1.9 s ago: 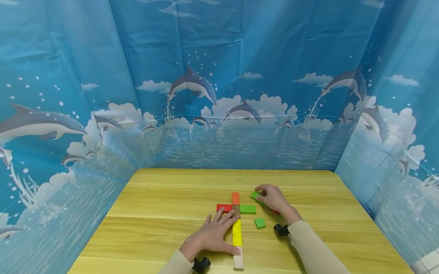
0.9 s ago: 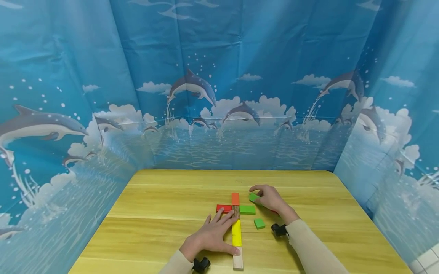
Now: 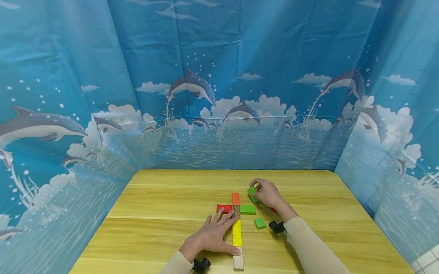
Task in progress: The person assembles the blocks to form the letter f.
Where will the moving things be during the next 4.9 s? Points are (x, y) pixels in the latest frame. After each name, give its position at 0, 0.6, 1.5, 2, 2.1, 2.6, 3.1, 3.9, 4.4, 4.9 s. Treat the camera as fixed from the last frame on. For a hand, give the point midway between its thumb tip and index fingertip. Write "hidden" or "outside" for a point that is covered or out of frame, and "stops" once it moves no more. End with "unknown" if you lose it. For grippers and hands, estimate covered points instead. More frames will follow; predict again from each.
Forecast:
green rectangular block: (253, 195) (249, 191) (245, 188) (243, 186) stops
right hand: (258, 190) (255, 187) (251, 184) (250, 183) (249, 182) (248, 181) (249, 178) (251, 179) (256, 182) (263, 192)

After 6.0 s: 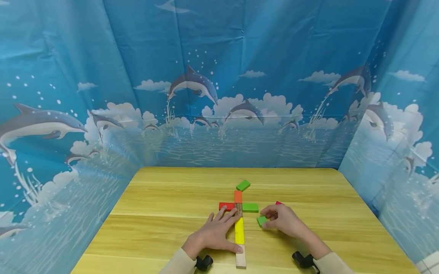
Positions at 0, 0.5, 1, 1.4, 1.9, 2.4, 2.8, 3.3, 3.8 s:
small green square block: (263, 221) (263, 223) (263, 224) (262, 225) (262, 224) (263, 219) (263, 212) (261, 201) (259, 193)
right hand: (268, 220) (269, 223) (270, 224) (268, 223) (268, 221) (269, 216) (270, 208) (268, 197) (265, 190)

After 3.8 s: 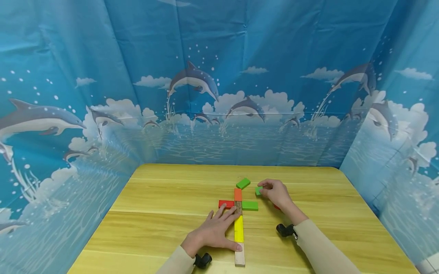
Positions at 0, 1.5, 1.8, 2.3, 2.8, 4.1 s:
small green square block: (259, 191) (256, 180) stops
right hand: (266, 188) (261, 178) (260, 177) (260, 178) (260, 178) (275, 190)

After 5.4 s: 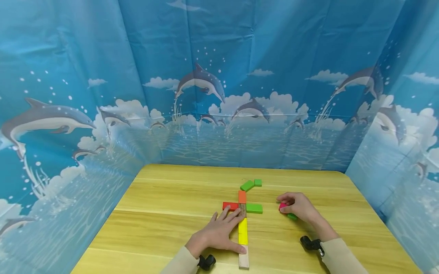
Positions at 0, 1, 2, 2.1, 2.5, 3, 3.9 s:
magenta square block: (283, 207) (281, 206) (278, 200) (277, 198) (274, 194) (270, 190) (267, 184)
right hand: (285, 205) (283, 204) (283, 198) (282, 196) (279, 192) (276, 189) (274, 182)

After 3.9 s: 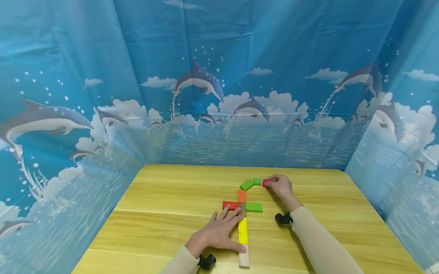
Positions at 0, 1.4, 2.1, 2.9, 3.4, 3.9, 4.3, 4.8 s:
right hand: (273, 181) (273, 182) (279, 181) (288, 192) (292, 201) (297, 208) (296, 212) (295, 214)

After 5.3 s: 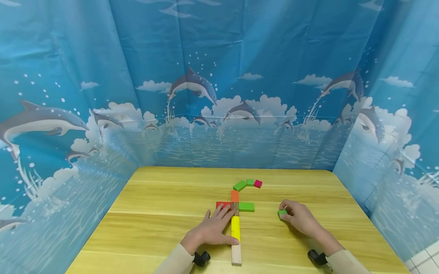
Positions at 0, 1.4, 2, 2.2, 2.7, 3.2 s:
small green square block: (283, 214) (275, 200) (270, 193) (269, 192) (266, 189) (265, 188)
right hand: (287, 214) (279, 197) (276, 190) (274, 189) (272, 187) (272, 185)

